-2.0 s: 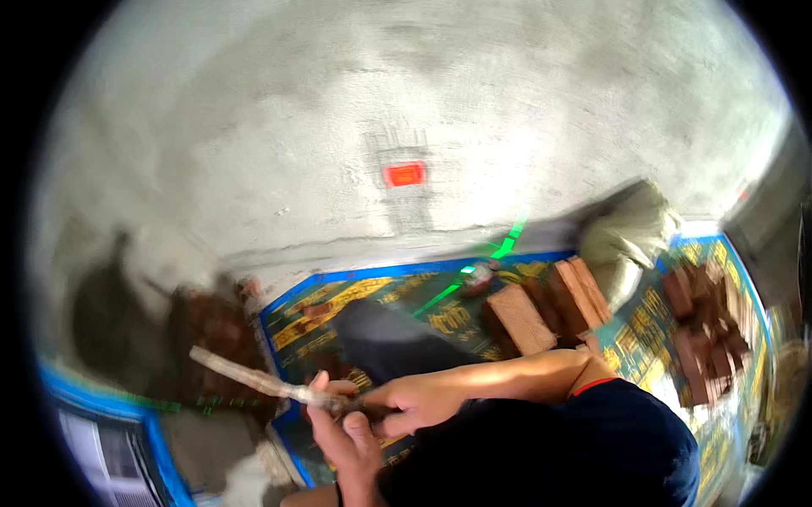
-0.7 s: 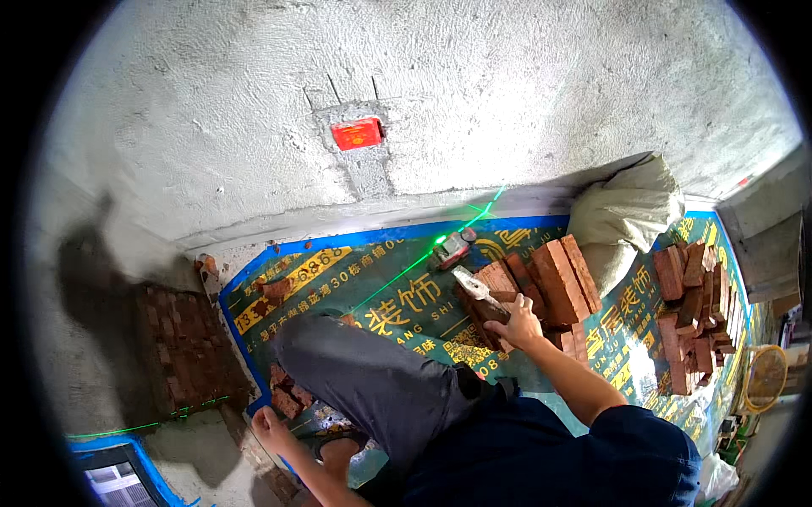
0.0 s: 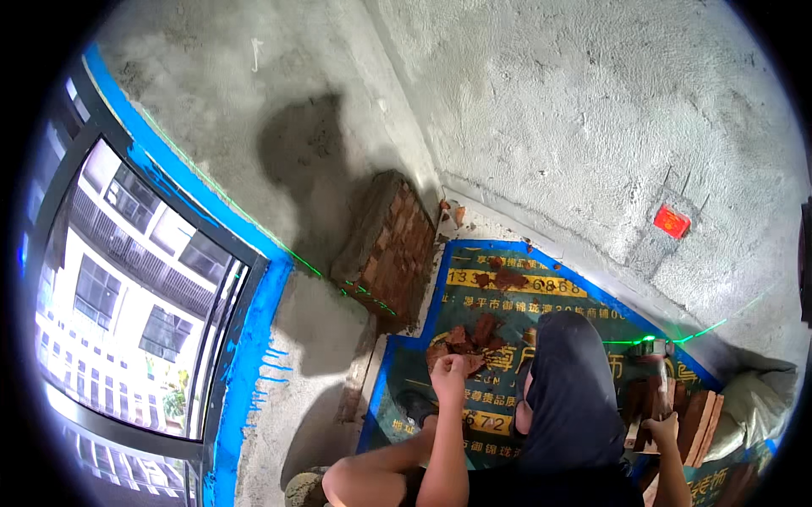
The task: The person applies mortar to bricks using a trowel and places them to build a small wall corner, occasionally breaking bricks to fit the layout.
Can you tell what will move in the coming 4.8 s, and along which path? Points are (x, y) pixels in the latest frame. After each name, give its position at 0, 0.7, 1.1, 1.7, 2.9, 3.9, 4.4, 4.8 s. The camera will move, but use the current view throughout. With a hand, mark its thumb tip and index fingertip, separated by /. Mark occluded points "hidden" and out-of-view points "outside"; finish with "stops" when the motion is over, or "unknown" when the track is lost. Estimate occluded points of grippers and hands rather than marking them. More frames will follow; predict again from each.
metal brick trowel with dark handle: (661, 384) (533, 197) (467, 301) (477, 340) (483, 278) (416, 192) (393, 162) (388, 170)
whole red brick: (652, 412) (574, 298) (398, 349) (358, 266) (386, 199) (375, 200) stops
left hand: (458, 355)/(462, 360) (541, 339)/(501, 290) (357, 359)/(374, 335) (362, 270)/(339, 261) (391, 208)/(375, 196) (385, 227)/(375, 207) stops
right hand: (647, 423)/(676, 408) (598, 334)/(553, 303) (472, 307)/(466, 321) (468, 314)/(478, 323) (484, 305)/(486, 307) (431, 209)/(430, 194) (403, 177)/(399, 170) (409, 181)/(403, 176)

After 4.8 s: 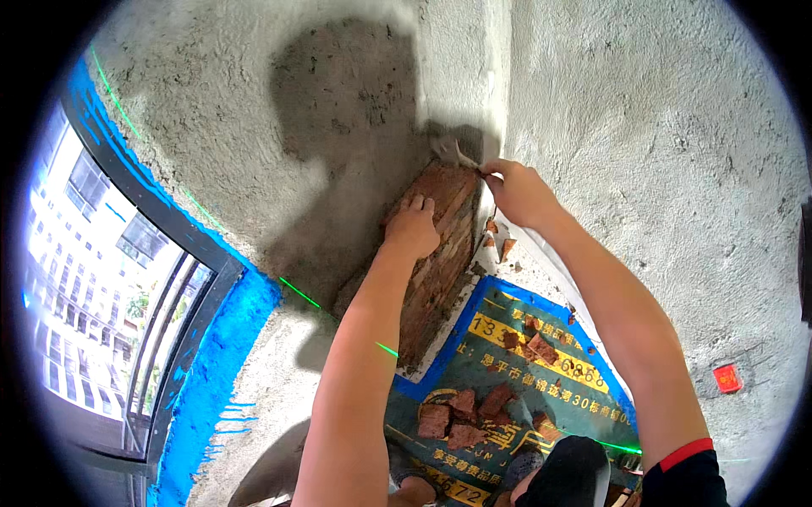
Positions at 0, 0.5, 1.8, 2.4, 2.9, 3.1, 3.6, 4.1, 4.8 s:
metal brick trowel with dark handle: (467, 161) (503, 244) (457, 252) (436, 317) (468, 256) (559, 356) outside outside (700, 499)
left hand: (432, 234)/(426, 197) (426, 237)/(419, 199) (430, 239)/(420, 198) (429, 218)/(411, 200) (440, 506)/(443, 471) outside/(501, 506) outside (435, 502)/(436, 474) outside
right hand: (494, 191)/(484, 177) (503, 274)/(495, 295) (452, 271)/(458, 269) (439, 355)/(435, 357) (491, 299)/(494, 290) (559, 390)/(559, 390) outside outside outside

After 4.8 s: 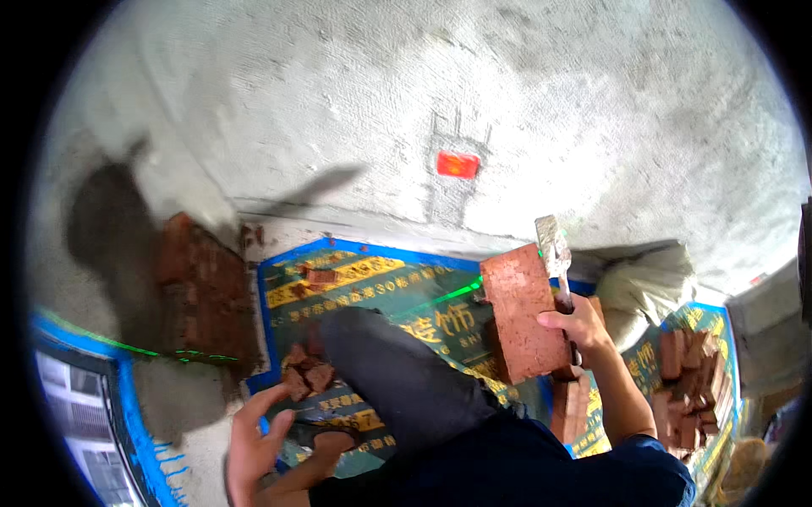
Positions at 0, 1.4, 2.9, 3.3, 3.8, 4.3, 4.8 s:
metal brick trowel with dark handle: (560, 273) (305, 305) (340, 364) (334, 360) (326, 355) (339, 317) (326, 373)
red brick, trimmed to a half: (523, 313) (290, 401) (343, 401) (328, 399) (327, 409) (318, 410) (322, 413)
left hand: (290, 417)/(283, 390) (304, 395)/(284, 383) (323, 381)/(347, 380) (315, 379)/(340, 381) (314, 389)/(336, 382) (297, 389)/(314, 391) (317, 380)/(314, 395)
right hand: (542, 318)/(545, 308) (314, 368)/(308, 377) (373, 364)/(387, 360) (356, 358)/(371, 354) (351, 359)/(368, 352) (370, 330)/(387, 336) (353, 375)/(363, 370)

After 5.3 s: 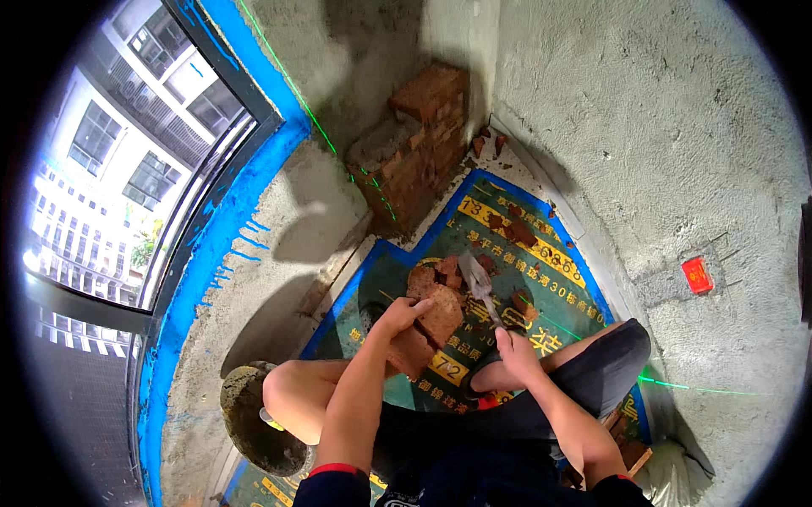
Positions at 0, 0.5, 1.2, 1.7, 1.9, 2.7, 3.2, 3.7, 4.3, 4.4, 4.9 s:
metal brick trowel with dark handle: (485, 294) (500, 306) (497, 312) (476, 300) (483, 292) (491, 306) (517, 307) (503, 304) (490, 316) (493, 316) (487, 320)
red brick, trimmed to a half: (412, 347) (420, 330) (423, 312) (450, 338) (448, 335) (439, 338) stops
broken half brick: (440, 313) (418, 290) (410, 277) (445, 301) (447, 303) (454, 299) stops
small rough brick chunk: (421, 280) (421, 280) (421, 280) (421, 280) (421, 280) (421, 280) (421, 280) (403, 279) (409, 118) stops
left hand: (432, 300)/(419, 309) (402, 285)/(398, 308) (400, 275)/(401, 289) (433, 302)/(424, 314) (429, 294)/(420, 313) (445, 336)/(418, 325) (424, 325)/(408, 300) (396, 308)/(393, 269) (397, 135)/(375, 109) (396, 131)/(375, 109) (396, 137)/(377, 119)
right hand: (500, 331)/(503, 344) (506, 334)/(503, 356) (490, 333)/(490, 349) (454, 339)/(473, 337) (458, 338)/(480, 338) (462, 349)/(473, 351) (489, 341)/(498, 344) (480, 343)/(490, 344) (470, 361)/(468, 358) (473, 361)/(470, 358) (472, 364)/(476, 362)

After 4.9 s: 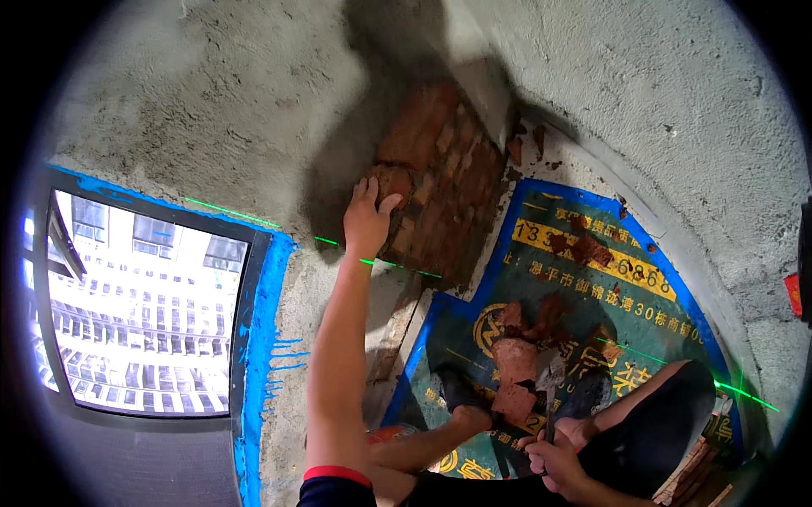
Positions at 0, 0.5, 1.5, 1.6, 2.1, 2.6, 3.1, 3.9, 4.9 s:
metal brick trowel with dark handle: (551, 390) (543, 385) (560, 415) (564, 414) (555, 413) (551, 415) (540, 421) (540, 420) (457, 280)
red brick, trimmed to a half: (514, 403) (514, 403) (518, 400) (520, 396) (341, 341) (420, 400) (347, 279) (374, 224) (369, 225)
left hand: (399, 196)/(372, 178) (405, 195)/(380, 173) (531, 409)/(498, 379) (531, 409)/(496, 378) (298, 356)/(338, 314) (382, 382)/(427, 350) (346, 284)/(336, 246) (384, 227)/(364, 202) (380, 248)/(353, 221)
right hand: (531, 446)/(537, 441) (525, 437)/(532, 435) (535, 450)/(546, 451) (538, 448)/(548, 448) (534, 448)/(541, 449) (531, 446)/(537, 447) (520, 457)/(520, 456) (522, 464)/(530, 458) (465, 342)/(457, 359)

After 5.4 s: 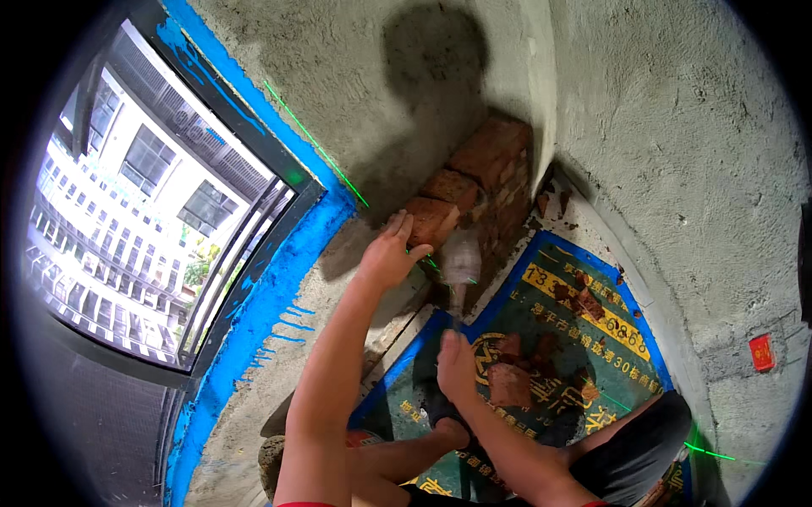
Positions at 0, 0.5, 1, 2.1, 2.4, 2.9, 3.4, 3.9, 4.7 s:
metal brick trowel with dark handle: (458, 281) (436, 192) (434, 218) (480, 280) (506, 242) (503, 257) (441, 286) (390, 231) outside
yellow-handled mortar trowel: hidden hidden (305, 490) (305, 490) (305, 490) (305, 490) (305, 490) (305, 490) (327, 475)
right hand: (450, 334)/(444, 346) (474, 247)/(469, 228) (467, 239)/(463, 231) (505, 312)/(504, 328) (543, 305)/(520, 307) (507, 323)/(505, 334) (462, 308)/(479, 318) (454, 272)/(473, 296) (331, 479)/(327, 468)

